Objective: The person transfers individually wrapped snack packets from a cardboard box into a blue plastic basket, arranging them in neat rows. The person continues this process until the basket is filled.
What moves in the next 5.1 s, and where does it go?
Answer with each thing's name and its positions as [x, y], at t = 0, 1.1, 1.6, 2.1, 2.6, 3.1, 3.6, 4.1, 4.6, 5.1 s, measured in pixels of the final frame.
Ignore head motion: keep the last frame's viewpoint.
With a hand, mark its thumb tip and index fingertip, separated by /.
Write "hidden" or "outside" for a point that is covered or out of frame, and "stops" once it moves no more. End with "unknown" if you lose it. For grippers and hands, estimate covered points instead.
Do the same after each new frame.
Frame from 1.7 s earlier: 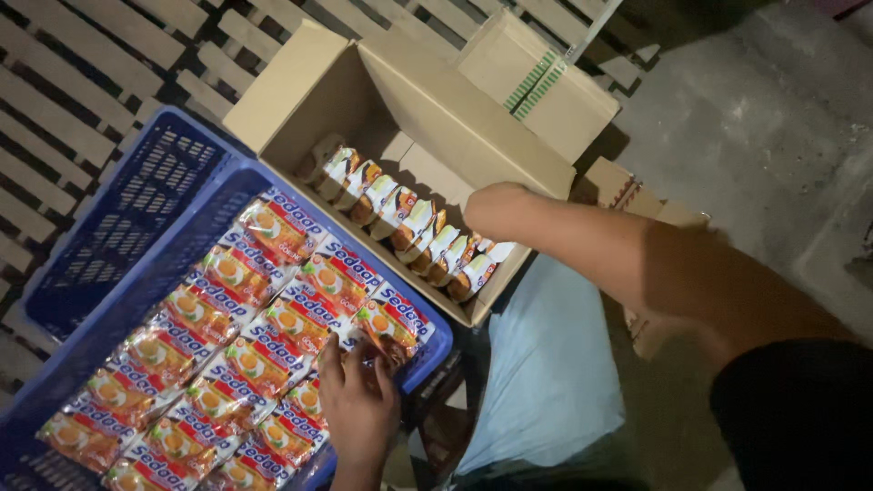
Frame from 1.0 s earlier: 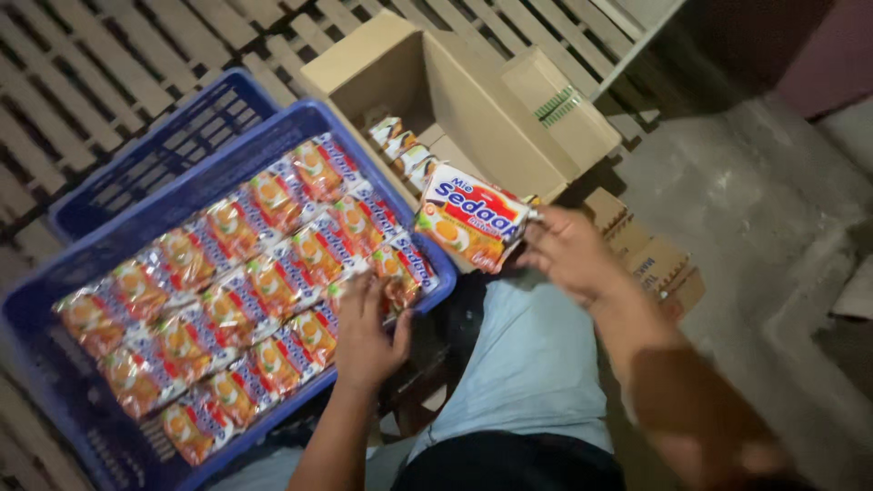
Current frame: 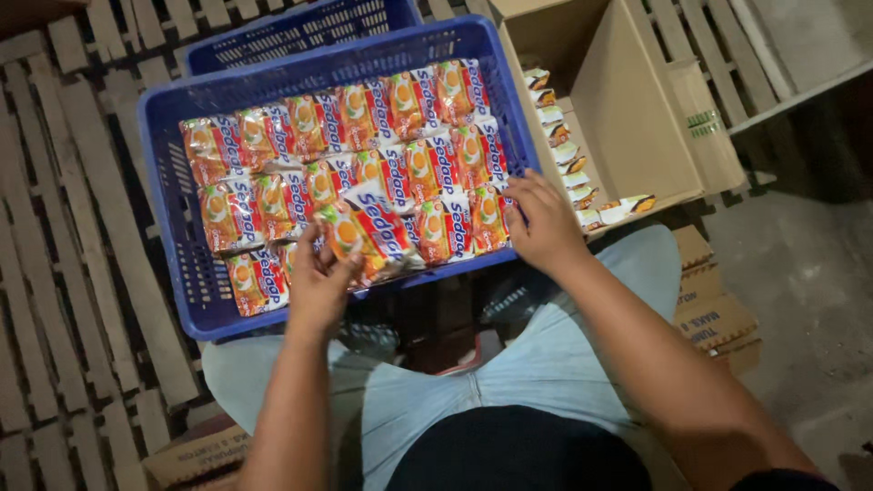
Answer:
Mie Sedaap noodle packet: [368, 235] [393, 240] [395, 233] stops
Mie Sedaap noodle packet: [617, 211] [617, 211] [617, 211] [617, 211] [617, 211] [627, 198] [641, 180] [576, 208] [442, 230] [324, 247]
left hand: [359, 257]/[322, 221] [376, 262]/[374, 216] [375, 250]/[379, 208] [500, 231]/[486, 192] [488, 242]/[475, 200] [494, 240]/[480, 207] [498, 243]/[488, 209] [501, 225]/[486, 203] [424, 254]/[405, 225] [306, 260]/[290, 238]
right hand: [510, 207]/[505, 193] [507, 209]/[505, 209] [504, 204]/[503, 204] [539, 215]/[523, 217] [642, 189]/[624, 189] [612, 228]/[606, 227] [684, 189]/[670, 197] [627, 230]/[618, 214] [514, 244]/[495, 227] [495, 202]/[500, 193]

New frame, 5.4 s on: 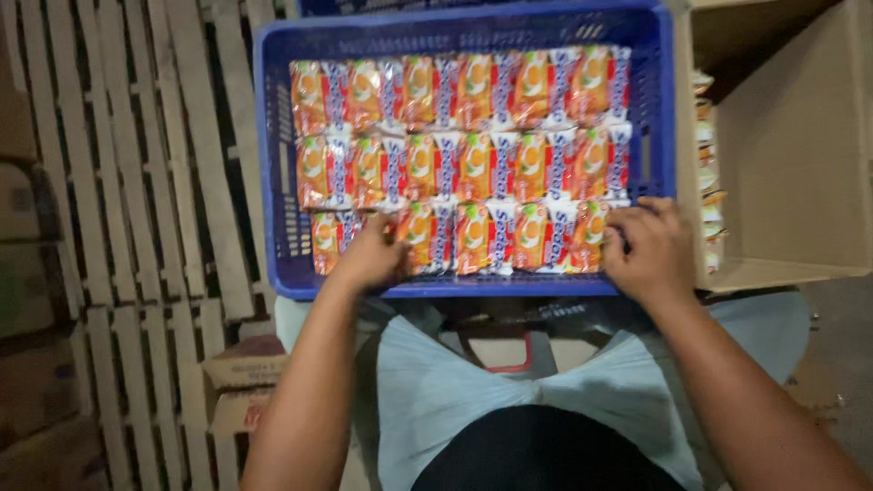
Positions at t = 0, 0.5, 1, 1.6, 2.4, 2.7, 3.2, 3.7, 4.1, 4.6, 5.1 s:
Mie Sedaap noodle packet: [698, 86] [698, 86] [698, 86] [698, 86] [698, 86] [698, 86] [658, 89] [803, 51] [653, 210] [552, 253] [446, 241]
left hand: [407, 247]/[397, 227] [404, 245]/[399, 210] [410, 246]/[399, 206] [586, 244]/[565, 227] [581, 264]/[556, 227] [571, 268]/[546, 237] [571, 268]/[554, 240] [587, 260]/[576, 239] [600, 271]/[598, 242] [538, 246]/[541, 214] [420, 236]/[407, 210]
right hand: [607, 230]/[611, 224] [609, 231]/[608, 224] [607, 231]/[607, 225] [602, 229]/[609, 229] [676, 192]/[656, 202] [750, 68]/[723, 78] [685, 73]/[684, 99] outside/[831, 77] [728, 231]/[699, 217] [576, 281]/[566, 272] [595, 250]/[602, 242]

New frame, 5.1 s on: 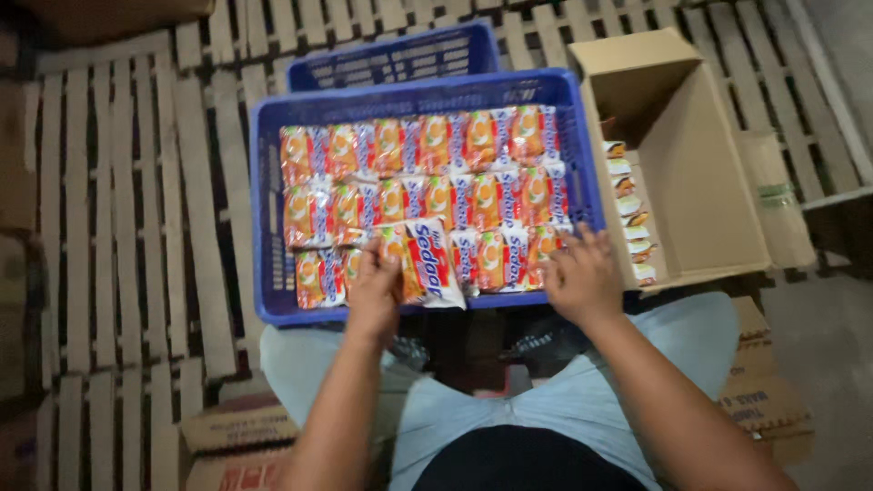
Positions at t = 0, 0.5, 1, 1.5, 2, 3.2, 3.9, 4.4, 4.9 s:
Mie Sedaap noodle packet: [417, 262] [343, 268] [353, 272] [359, 271] [347, 272] stops
Mie Sedaap noodle packet: [595, 121] [595, 121] [595, 121] [595, 121] [595, 121] [595, 121] [572, 140] [663, 110] [602, 230]
left hand: [394, 257]/[383, 239] [325, 258]/[319, 245] [338, 276]/[341, 247] [341, 276]/[345, 243] [469, 238]/[448, 202] [508, 290]/[514, 252] [515, 279]/[520, 257] [517, 275]/[517, 253] [508, 269]/[514, 246]
right hand: [547, 263]/[552, 256] [553, 265]/[555, 259] [558, 265]/[554, 258] [557, 264]/[554, 260] [551, 260]/[551, 256] [660, 185]/[657, 208] [579, 137]/[578, 139] [681, 129]/[694, 116] [607, 263]/[606, 234]

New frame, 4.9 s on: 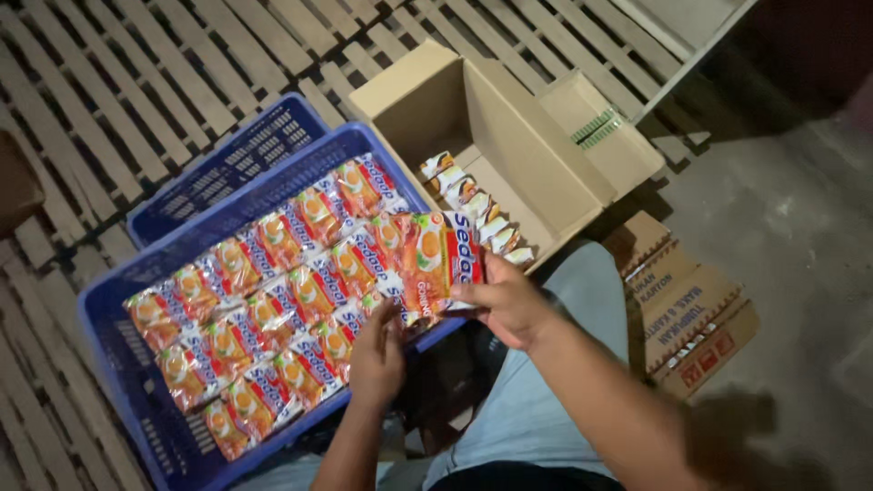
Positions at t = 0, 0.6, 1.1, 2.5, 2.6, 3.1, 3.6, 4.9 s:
Mie Sedaap noodle packet: [434, 262] [371, 356] [177, 447] [203, 436] [201, 436] [201, 434] [204, 433] [210, 437]
left hand: [391, 327]/[389, 300] [368, 374]/[342, 337] [182, 461]/[138, 445] [210, 440]/[207, 423] [209, 443]/[205, 424] [220, 441]/[207, 413] [229, 436]/[207, 408] [399, 330]/[381, 308]
right hand: [450, 292]/[447, 258] [391, 387]/[384, 349] [423, 314]/[424, 298] [428, 313]/[431, 303] [429, 312]/[430, 303] [427, 314]/[427, 304] [423, 315]/[425, 307] [415, 322]/[417, 317]

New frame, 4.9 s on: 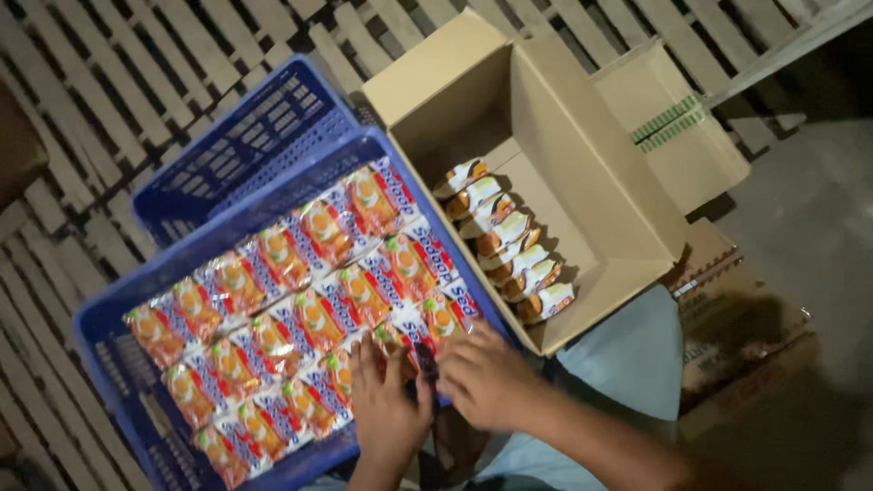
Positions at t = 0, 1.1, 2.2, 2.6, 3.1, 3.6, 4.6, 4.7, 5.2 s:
Mie Sedaap noodle packet: [461, 177] [439, 164] [446, 396] [375, 366] [350, 273] [357, 205] [371, 197] stops
left hand: [422, 375]/[403, 348] [423, 369]/[407, 346] [424, 458]/[404, 386] [366, 394]/[334, 355] [346, 293]/[312, 257] [364, 235]/[338, 201] [427, 345]/[412, 322] [429, 372]/[420, 366] [449, 385]/[438, 377]
right hand: [441, 384]/[444, 375] [452, 176]/[447, 154] [476, 434]/[477, 368] [467, 363]/[470, 347] [440, 355]/[460, 359] [427, 354]/[450, 362] [438, 355]/[452, 356] [432, 352]/[451, 358] [470, 359]/[451, 331]

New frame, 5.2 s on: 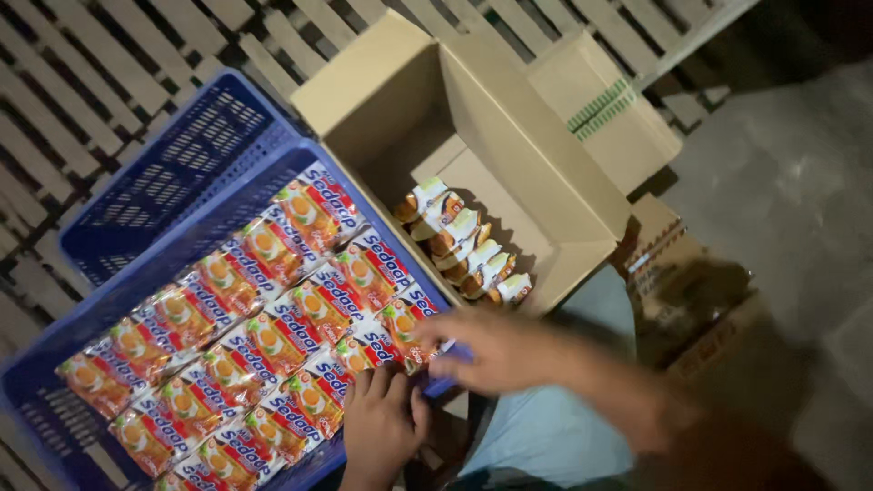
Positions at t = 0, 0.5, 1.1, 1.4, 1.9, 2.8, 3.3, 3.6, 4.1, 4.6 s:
Mie Sedaap noodle packet: [421, 199] [414, 207] [398, 176] [432, 159] [450, 317] [292, 379] [261, 266] [252, 259] [262, 250] [241, 266]
left hand: [420, 392]/[408, 386] [428, 393]/[409, 382] [428, 389]/[405, 387] [428, 402]/[410, 370] [432, 417]/[419, 390] [284, 408]/[235, 368] [258, 285]/[234, 266] [284, 288]/[241, 248] [294, 276]/[256, 235] [307, 323]/[257, 282]
right hand: [433, 366]/[412, 339] [427, 202]/[425, 207] [412, 185]/[408, 167] [459, 166]/[481, 131] [486, 349]/[511, 306] [399, 371]/[410, 357] [408, 364]/[411, 357] [401, 364]/[399, 361] [406, 369]/[403, 365] [415, 361]/[415, 354]

